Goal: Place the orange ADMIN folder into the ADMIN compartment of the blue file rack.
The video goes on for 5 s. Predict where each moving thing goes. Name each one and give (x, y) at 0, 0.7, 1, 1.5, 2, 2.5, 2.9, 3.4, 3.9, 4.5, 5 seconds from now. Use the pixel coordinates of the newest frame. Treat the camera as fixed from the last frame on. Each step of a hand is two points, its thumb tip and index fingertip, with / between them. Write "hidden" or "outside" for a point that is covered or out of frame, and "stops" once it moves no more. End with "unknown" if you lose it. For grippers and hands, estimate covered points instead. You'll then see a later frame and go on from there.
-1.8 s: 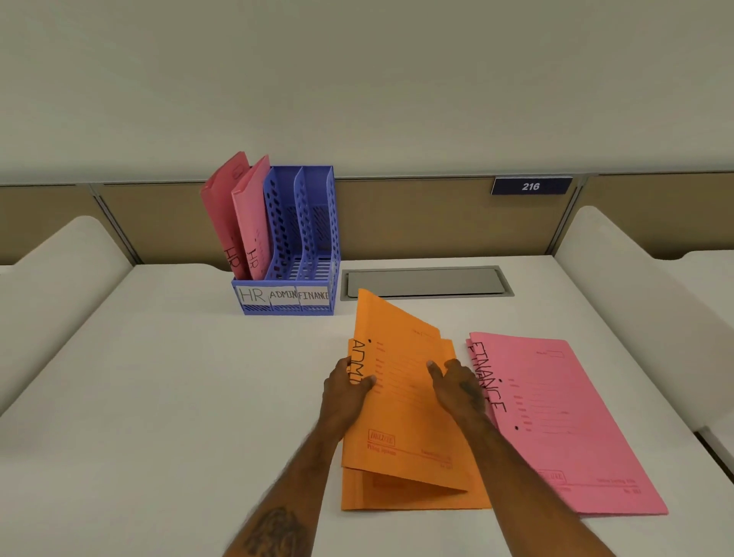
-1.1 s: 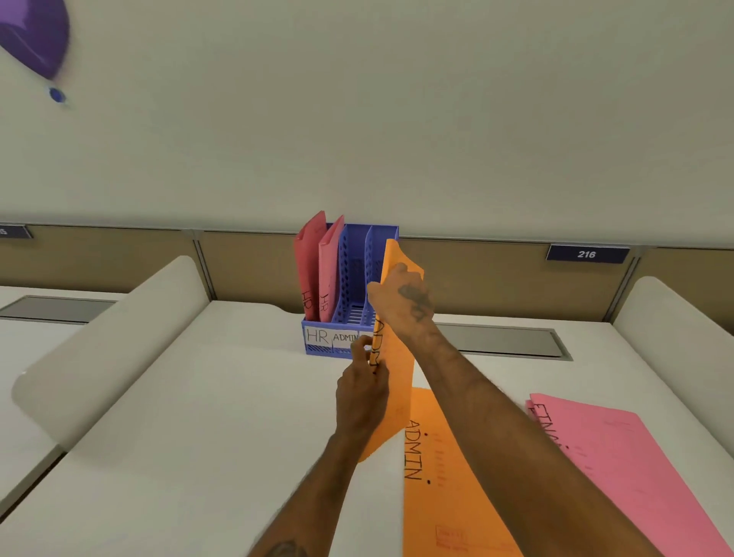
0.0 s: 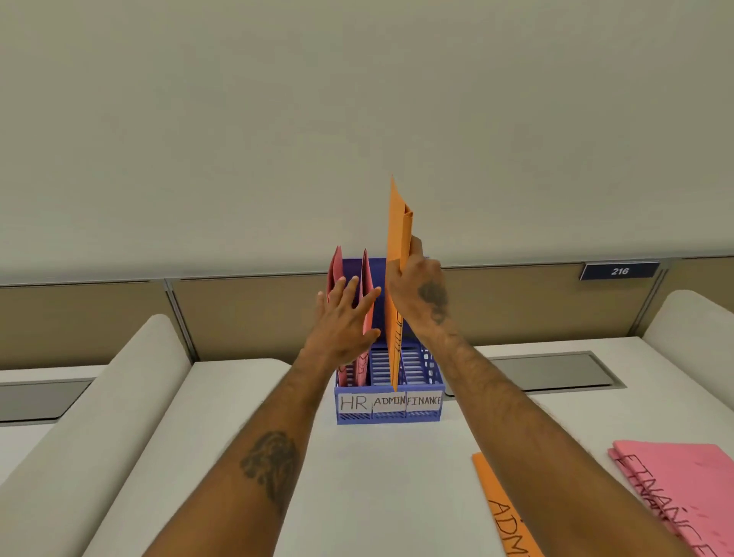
orange ADMIN folder: (397, 281) (375, 298) (374, 312) stops
orange ADMIN folder: (507, 517) (507, 517) (507, 517) (507, 517) (507, 517) (507, 517) (507, 517) (507, 517) (507, 517) outside (657, 556)
left hand: (380, 328)/(374, 282) (353, 333)/(348, 289) (345, 335)/(348, 289) (346, 336)/(349, 288) (355, 384)/(346, 330) (406, 448)/(392, 390) (488, 477)/(468, 422) (565, 550)/(526, 493) outside outside/(524, 554) (578, 531)/(536, 506)
right hand: (393, 250)/(402, 243) (371, 293)/(383, 273) (371, 316)/(381, 298) (362, 329)/(384, 305) (386, 386)/(405, 344) (453, 462)/(466, 401) (536, 488)/(544, 433) (611, 556)/(607, 503) outside/(628, 529) (617, 544)/(633, 527) (567, 478)/(571, 458)

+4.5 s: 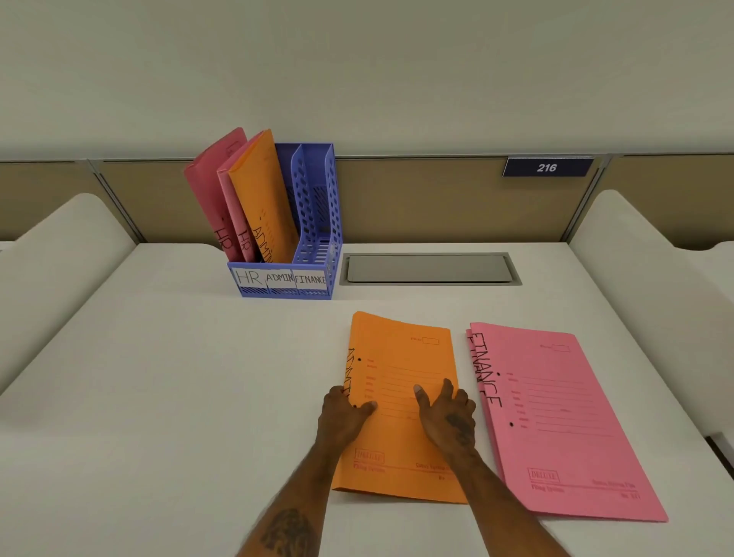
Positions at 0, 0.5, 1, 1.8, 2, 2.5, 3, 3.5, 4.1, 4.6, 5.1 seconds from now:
orange ADMIN folder: (403, 404) (392, 377) (293, 292) (213, 174) (224, 156) (248, 164) (258, 188) (268, 197) (274, 200) stops
left hand: (377, 400)/(348, 391) (364, 369)/(345, 352) (300, 320)/(275, 296) (219, 192)/(202, 151) (232, 203)/(225, 149) (229, 210)/(226, 163) (227, 207)/(225, 164) (222, 206)/(224, 161) (211, 241)/(193, 190) (218, 280)/(198, 232) (297, 321)/(285, 273)
right hand: (419, 388)/(449, 383) (366, 331)/(395, 323) (284, 233)/(322, 184) (180, 94)/(210, 63) (199, 100)/(232, 77) (229, 140)/(255, 126) (231, 177)/(268, 167) (245, 198)/(276, 191) (238, 241)/(267, 214) (220, 289)/(275, 256) (334, 332)/(370, 296)

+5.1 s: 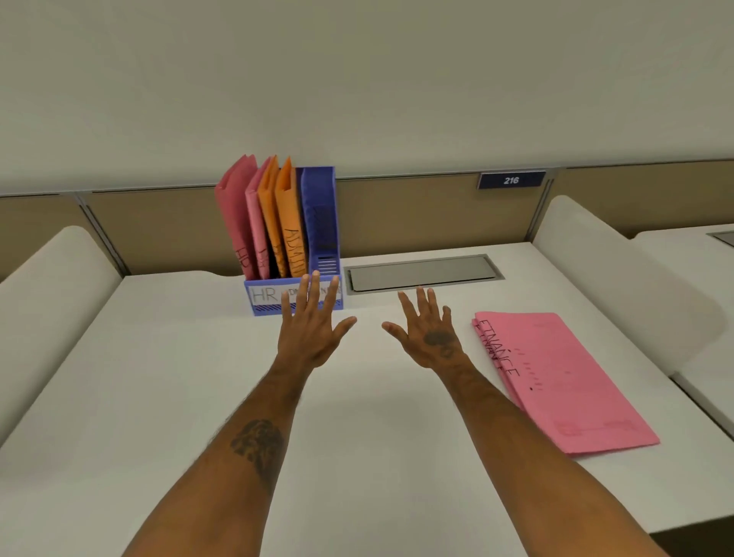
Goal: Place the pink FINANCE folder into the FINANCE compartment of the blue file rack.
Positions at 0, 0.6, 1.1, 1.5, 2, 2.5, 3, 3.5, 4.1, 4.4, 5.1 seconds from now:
pink FINANCE folder: (556, 377) (556, 377) (556, 377) (536, 388) (540, 374) (522, 327) (446, 250) (356, 250) (316, 185) (309, 186) (311, 215)
left hand: (352, 317)/(333, 276) (487, 343)/(459, 307) (533, 383)/(496, 356) (539, 389)/(507, 378) (554, 368)/(521, 351) (537, 319)/(522, 310) (459, 299)/(445, 281) (334, 264)/(313, 240) (281, 222)/(265, 169) (283, 224)/(274, 179) (280, 223)/(272, 182)
right hand: (388, 322)/(404, 291) (521, 350)/(528, 325) (573, 376)/(587, 362) (581, 377)/(603, 373) (585, 365)/(608, 371) (531, 281)/(549, 271) (464, 212)/(476, 202) (355, 180)/(372, 159) (302, 144)/(317, 113) (294, 161)/(305, 133) (298, 208)/(307, 185)

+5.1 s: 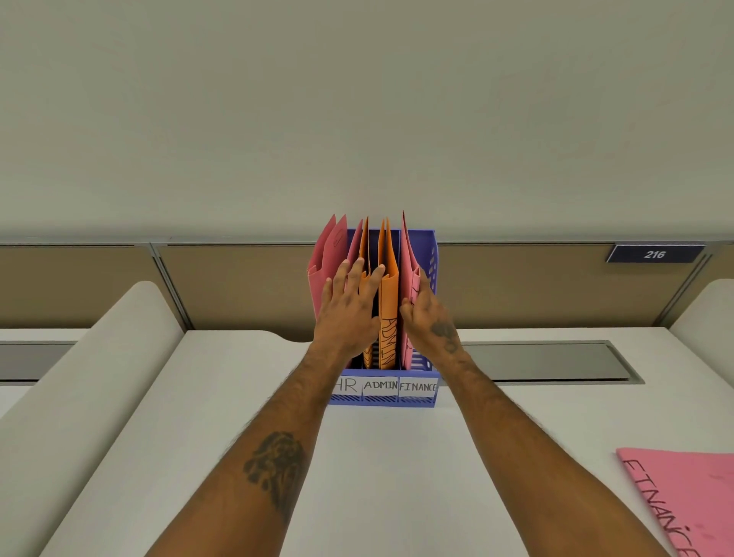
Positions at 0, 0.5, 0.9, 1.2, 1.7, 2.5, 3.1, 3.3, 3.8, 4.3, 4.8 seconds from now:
pink FINANCE folder: (686, 500) (686, 500) (686, 500) (686, 500) (686, 500) (686, 500) (686, 500) (686, 500) outside (670, 541) (591, 461)
left hand: (381, 312)/(378, 263) (378, 316)/(374, 263) (380, 348)/(368, 292) (380, 395)/(363, 337) (412, 462)/(392, 399) (669, 549)/(623, 474) outside/(676, 546) outside outside outside/(672, 533) (653, 544)/(610, 498)
right hand: (405, 295)/(418, 266) (396, 313)/(420, 276) (409, 374)/(415, 332) (415, 422)/(426, 365) (471, 496)/(484, 425) outside/(730, 498) outside outside outside outside (646, 417)/(656, 361)

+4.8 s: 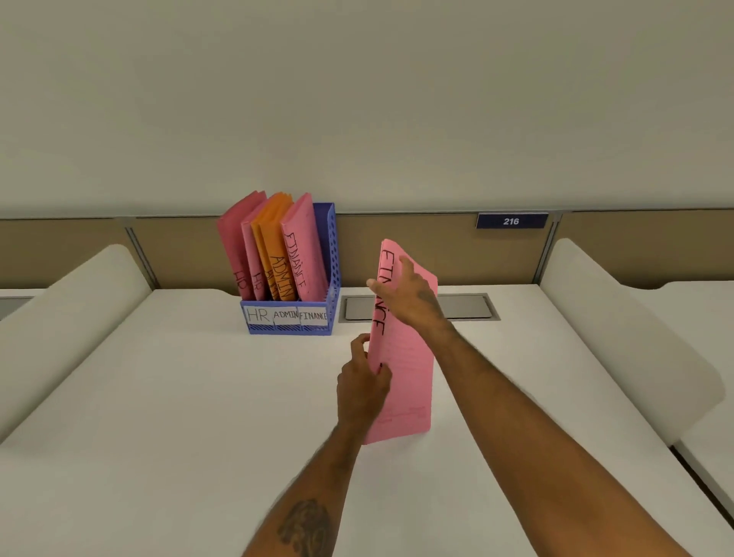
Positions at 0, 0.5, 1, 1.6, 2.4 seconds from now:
pink FINANCE folder: (401, 345) (325, 308) (298, 262) (297, 216) (308, 244)
left hand: (387, 361)/(369, 339) (316, 364)/(300, 338) (276, 290)/(258, 257) (275, 249)/(266, 209) (274, 253)/(271, 216)
right hand: (370, 278)/(399, 256) (320, 251)/(337, 235) (284, 185)/(298, 168) (289, 169)/(299, 149) (297, 220)/(307, 212)

